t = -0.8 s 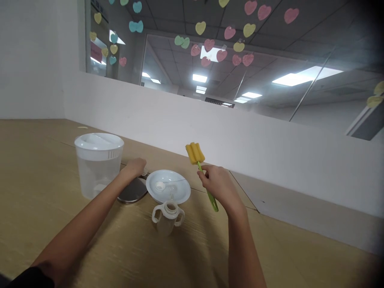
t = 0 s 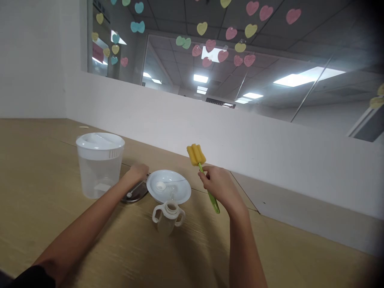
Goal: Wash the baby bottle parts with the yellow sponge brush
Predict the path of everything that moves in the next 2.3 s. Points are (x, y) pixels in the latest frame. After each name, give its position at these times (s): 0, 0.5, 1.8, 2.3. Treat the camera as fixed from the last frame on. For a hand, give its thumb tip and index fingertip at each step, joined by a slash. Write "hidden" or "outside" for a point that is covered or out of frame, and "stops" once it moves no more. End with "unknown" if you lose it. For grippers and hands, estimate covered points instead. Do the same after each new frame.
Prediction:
left hand: (148, 176)/(148, 176) (171, 195)/(173, 191) (169, 198)/(173, 197) (171, 197)/(173, 197)

